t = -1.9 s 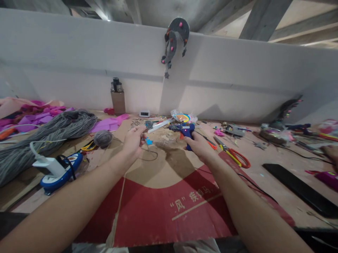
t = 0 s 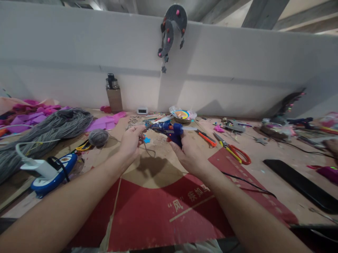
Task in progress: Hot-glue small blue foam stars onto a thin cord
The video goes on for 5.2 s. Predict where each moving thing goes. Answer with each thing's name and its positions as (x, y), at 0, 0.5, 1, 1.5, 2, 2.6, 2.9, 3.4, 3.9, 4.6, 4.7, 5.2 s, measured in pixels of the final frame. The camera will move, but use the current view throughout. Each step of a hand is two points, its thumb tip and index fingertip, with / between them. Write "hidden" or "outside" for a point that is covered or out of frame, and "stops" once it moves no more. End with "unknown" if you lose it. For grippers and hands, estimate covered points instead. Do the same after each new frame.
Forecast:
blue hot glue gun: (171, 130) (170, 129) (171, 130) (171, 130) (186, 131) (194, 138) stops
small gray yarn-wrapped star with cord: (147, 124) (148, 124) (148, 125) (147, 124) (152, 126) (159, 131) (159, 131) (161, 134) (163, 134) (162, 136) (162, 137) (165, 146)
left hand: (146, 125)/(144, 129) (147, 126)/(145, 129) (147, 127)/(146, 129) (147, 126)/(144, 130) (150, 126)/(148, 130) (156, 132)/(154, 134) (157, 131)/(154, 134) (160, 135)/(157, 137) (163, 139)/(160, 138) (164, 140)/(161, 142) (163, 141)/(160, 144) (162, 148)/(163, 149)
right hand: (172, 141)/(170, 132) (172, 141)/(170, 133) (172, 141)/(170, 133) (172, 141)/(170, 132) (182, 134)/(184, 136) (157, 143)/(163, 138) (163, 141)/(166, 135) (165, 140)/(163, 141) (165, 141)/(164, 143) (164, 143)/(162, 147) (164, 144)/(162, 146) (167, 142)/(166, 145)

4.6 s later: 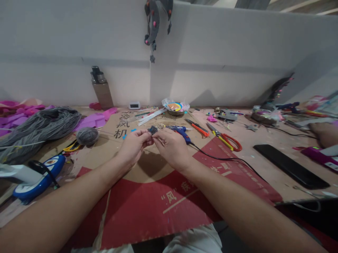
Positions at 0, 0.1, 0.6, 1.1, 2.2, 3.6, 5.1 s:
small gray yarn-wrapped star with cord: (153, 130) (152, 131) (156, 140) (157, 139) (157, 140) (156, 142) (144, 128)
left hand: (154, 135)/(151, 137) (154, 136)/(151, 138) (153, 143)/(154, 144) (156, 141)/(156, 143) (155, 140)/(156, 142) (156, 142)/(155, 141) (143, 126)/(141, 127)
right hand: (154, 138)/(153, 141) (155, 138)/(153, 141) (157, 137)/(157, 139) (158, 135)/(161, 136) (158, 135)/(162, 137) (158, 139)/(158, 141) (144, 160)/(140, 155)

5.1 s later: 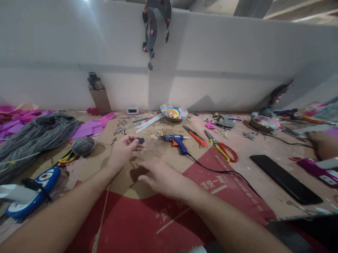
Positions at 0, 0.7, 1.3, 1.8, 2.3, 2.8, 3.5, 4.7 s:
blue hot glue gun: (176, 140) (174, 140) (164, 131) (157, 138) (156, 139) (156, 139) (168, 138) (174, 142)
small gray yarn-wrapped star with cord: (141, 141) (139, 138) (137, 138) (137, 140) (137, 140) (137, 140) (138, 138) (151, 149)
left hand: (140, 139)/(138, 140) (137, 138)/(135, 137) (136, 138)/(134, 140) (138, 138)/(136, 140) (138, 138)/(136, 141) (138, 138)/(136, 141) (137, 138)/(135, 140) (151, 148)/(150, 148)
right hand: (140, 177)/(136, 171) (177, 147)/(177, 144) (163, 145)/(164, 139) (161, 149)/(159, 138) (160, 150)/(159, 140) (161, 150)/(160, 143) (169, 144)/(172, 144) (155, 147)/(155, 148)

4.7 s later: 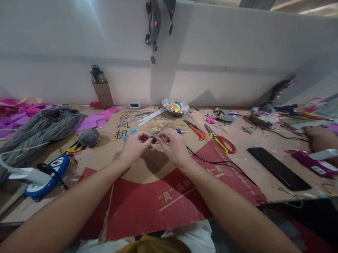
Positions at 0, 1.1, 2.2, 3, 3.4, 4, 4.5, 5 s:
left hand: (154, 139)/(152, 139) (155, 144)/(155, 144) (154, 142)/(152, 140) (153, 142)/(152, 141) (155, 143)/(155, 143) (156, 146)/(156, 146) (158, 142)/(157, 145) (156, 144)/(155, 144)
right hand: (158, 137)/(157, 139) (156, 139)/(156, 142) (157, 139)/(160, 141) (158, 140)/(159, 142) (158, 141)/(158, 142) (157, 144)/(159, 144) (159, 139)/(163, 142) (157, 141)/(159, 143)

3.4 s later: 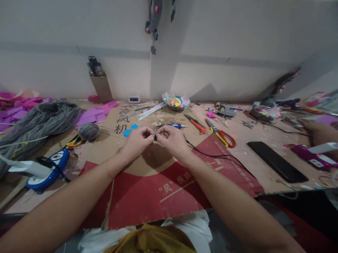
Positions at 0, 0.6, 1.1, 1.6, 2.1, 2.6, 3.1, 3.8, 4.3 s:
small gray yarn-wrapped star with cord: (155, 137) (156, 139) (159, 135) (155, 138) (155, 140) (155, 144) (151, 132) (155, 130) (156, 131)
left hand: (154, 137)/(155, 137) (156, 140)/(156, 140) (158, 136)/(157, 139) (155, 138)/(154, 138) (156, 139)/(155, 140) (155, 142)/(156, 143) (150, 131)/(149, 132) (154, 132)/(151, 132) (155, 133)/(151, 132)

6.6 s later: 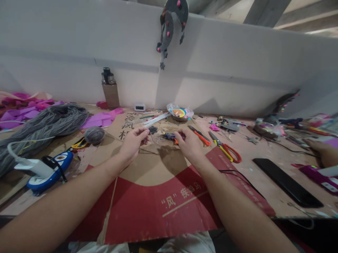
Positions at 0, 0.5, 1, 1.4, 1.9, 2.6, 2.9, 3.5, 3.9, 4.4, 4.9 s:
blue hot glue gun: (173, 138) (177, 138) (180, 125) (169, 131) stops
small gray yarn-wrapped star with cord: (153, 130) (147, 127) (142, 125) (145, 125) stops
left hand: (151, 131)/(149, 132) (145, 129)/(144, 130) (141, 126)/(138, 128) (143, 127)/(141, 128) (145, 127)/(143, 129) stops
right hand: (174, 133)/(174, 137) (178, 144)/(181, 145) (173, 136)/(170, 134) (165, 141)/(165, 138) stops

